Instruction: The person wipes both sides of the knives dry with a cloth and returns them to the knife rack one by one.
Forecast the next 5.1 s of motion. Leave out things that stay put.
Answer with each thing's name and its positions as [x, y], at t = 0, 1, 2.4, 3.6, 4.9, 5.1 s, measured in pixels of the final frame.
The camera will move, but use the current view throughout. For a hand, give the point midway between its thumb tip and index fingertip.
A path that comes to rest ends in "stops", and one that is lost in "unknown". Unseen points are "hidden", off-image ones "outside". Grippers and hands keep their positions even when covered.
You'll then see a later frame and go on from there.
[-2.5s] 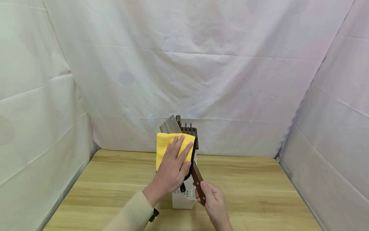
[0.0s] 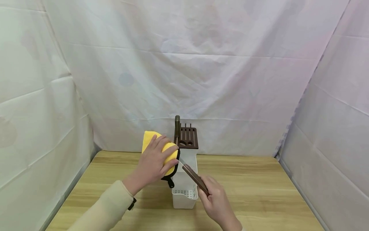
yellow cloth with black trim: [160, 153] [146, 145] [154, 154] [169, 169] [161, 167] [160, 167]
left hand: [178, 155] [158, 147] [170, 156] [196, 175] [181, 158] [178, 156]

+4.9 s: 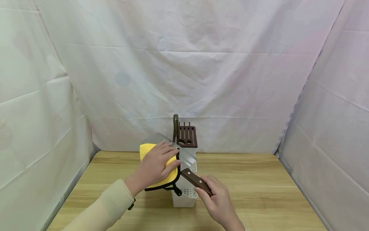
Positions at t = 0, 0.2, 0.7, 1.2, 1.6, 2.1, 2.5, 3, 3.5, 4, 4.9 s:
steel cleaver with brown wooden handle: [182, 160] [182, 160] [179, 161] [181, 161] [184, 159] [183, 159] [181, 159] [182, 159] [186, 157] [188, 156] [192, 157]
yellow cloth with black trim: [160, 166] [159, 167] [151, 165] [157, 167] [162, 169] [160, 166] [155, 162] [147, 161] [139, 162] [133, 168] [134, 180]
left hand: [180, 157] [177, 155] [167, 149] [175, 155] [183, 166] [178, 169] [173, 165] [165, 160] [156, 159] [150, 163] [150, 175]
right hand: [196, 186] [197, 187] [197, 187] [196, 187] [198, 185] [199, 184] [202, 183] [203, 184] [204, 184] [207, 183] [215, 183]

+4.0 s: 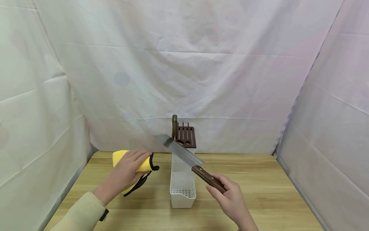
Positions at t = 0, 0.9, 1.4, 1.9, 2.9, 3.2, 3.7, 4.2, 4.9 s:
steel cleaver with brown wooden handle: [187, 157] [191, 157] [199, 157] [205, 156] [211, 151] [212, 149] [212, 149] [212, 146] [212, 138]
yellow cloth with black trim: [132, 169] [132, 181] [136, 183] stops
left hand: [149, 163] [149, 176] [151, 178] [152, 176] [172, 165] [178, 165] stops
right hand: [207, 184] [214, 183] [222, 183] [227, 183] [232, 177] [232, 175] [231, 173] [232, 169] [234, 152]

